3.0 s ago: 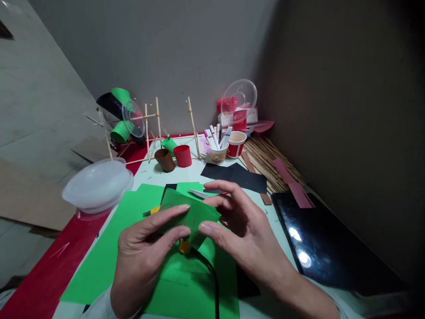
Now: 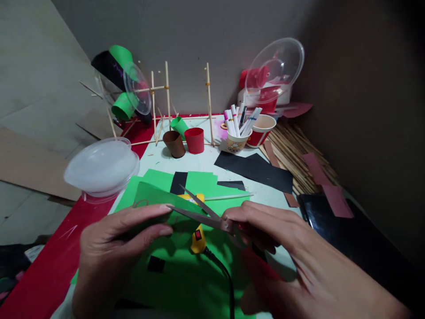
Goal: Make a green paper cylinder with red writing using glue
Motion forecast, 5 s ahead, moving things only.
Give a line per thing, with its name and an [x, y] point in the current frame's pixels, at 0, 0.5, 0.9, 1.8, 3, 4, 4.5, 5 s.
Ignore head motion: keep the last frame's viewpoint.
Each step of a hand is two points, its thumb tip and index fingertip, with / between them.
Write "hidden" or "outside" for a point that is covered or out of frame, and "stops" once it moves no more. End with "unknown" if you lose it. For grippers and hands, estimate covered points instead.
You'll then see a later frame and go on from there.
green paper with red writing: [167, 208] [172, 213] [173, 218] [176, 222] [185, 232] [188, 232] stops
red-handled scissors: [226, 225] [231, 233] [233, 232] [237, 237] [230, 236] [233, 238] [229, 235] [232, 239]
left hand: [169, 221]/[166, 210] [167, 222]/[168, 212] [172, 221]/[172, 210] [173, 221]/[176, 211] [180, 232]/[184, 223] [185, 235]/[187, 220] [184, 236]/[184, 221] [181, 235]/[188, 225]
right hand: [235, 260]/[219, 219] [232, 274]/[222, 247] [240, 264]/[227, 230] [238, 267]/[229, 255] [236, 269]/[222, 243] [238, 267]/[227, 259] [236, 272]/[224, 238] [238, 270]/[224, 239]

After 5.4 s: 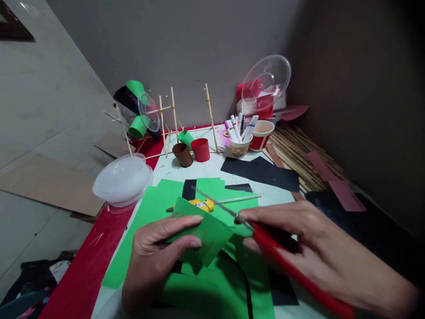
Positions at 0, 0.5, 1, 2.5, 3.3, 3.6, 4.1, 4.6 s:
green paper with red writing: [201, 230] [186, 221] [180, 215] [176, 204] [182, 210] [195, 198] [218, 180] [206, 175]
red-handled scissors: [240, 219] [257, 191] [269, 213] stops
left hand: [200, 232]/[201, 220] [193, 221]/[176, 190] [185, 222]/[166, 182] [167, 200]/[176, 193] [171, 204]/[167, 201] [166, 203]/[160, 190] [217, 194]/[224, 181] [211, 180]/[209, 173]
right hand: [246, 234]/[239, 235] [265, 201]/[258, 191] [222, 232]/[215, 193] [204, 219]/[188, 207] [196, 221]/[206, 227] [204, 214]/[208, 213] [218, 196]/[227, 189] [209, 183]/[207, 178]

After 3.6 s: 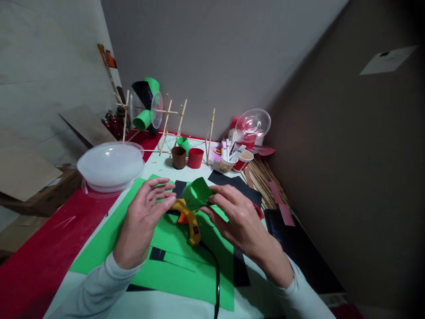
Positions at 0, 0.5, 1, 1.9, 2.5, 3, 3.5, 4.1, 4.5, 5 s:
green paper with red writing: [197, 194] [212, 185] [200, 180] [191, 183] [195, 170] [189, 170] [189, 173] [179, 167] [182, 171] [185, 177]
left hand: [175, 193]/[167, 182] [208, 196]/[215, 187] [203, 185]/[202, 179] [173, 182]/[174, 178] [179, 184]/[176, 171] [186, 180]/[178, 161] [178, 169]/[179, 159] [172, 165]/[165, 150] [177, 174]/[166, 151] [190, 186]/[184, 163]
right hand: [204, 207]/[205, 207] [213, 196]/[217, 194] [201, 187]/[201, 182] [189, 188]/[194, 183] [187, 177]/[195, 173] [181, 184]/[191, 175] [181, 188]/[190, 180] [188, 191]/[192, 172] [196, 186]/[203, 154] [192, 189]/[189, 170]

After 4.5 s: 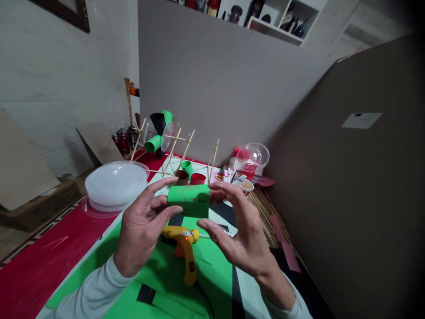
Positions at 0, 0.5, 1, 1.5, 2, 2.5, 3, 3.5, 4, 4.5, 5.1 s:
green paper with red writing: [189, 200] [190, 206] [187, 202] [186, 205] [186, 204] [187, 202] [187, 199] [194, 194] [185, 196] [186, 207] [176, 199]
red-handled scissors: [226, 230] [226, 230] [226, 230] [226, 230] [226, 230] [226, 230] [226, 230] [226, 230] [226, 230] [233, 237] [234, 238]
left hand: [182, 202]/[175, 178] [194, 216]/[190, 192] [188, 206]/[181, 185] [188, 205]/[178, 179] [182, 196]/[179, 179] [181, 198]/[173, 173] [184, 203]/[174, 174] [176, 199]/[165, 188] [178, 190]/[175, 199] [186, 200]/[178, 207] [174, 191]/[171, 192]
right hand: [200, 218]/[210, 187] [195, 219]/[194, 200] [195, 216]/[200, 184] [195, 216]/[197, 187] [191, 220]/[201, 182] [190, 222]/[200, 180] [207, 201]/[218, 175] [205, 204]/[222, 172] [215, 196]/[218, 176] [240, 244]/[241, 252] [218, 260]/[218, 264]

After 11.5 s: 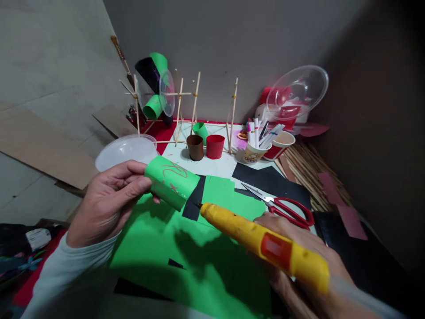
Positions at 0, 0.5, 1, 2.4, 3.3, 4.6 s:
green paper with red writing: [172, 183] [161, 169] [166, 176] [206, 206] [205, 214] [213, 157]
yellow hot glue gun: hidden [227, 210] [220, 224] [223, 223] stops
left hand: [159, 181]/[153, 174] [149, 170]/[153, 164] [163, 180]/[164, 170] [204, 208]/[196, 207] [214, 230]/[205, 170] [187, 192]/[184, 167]

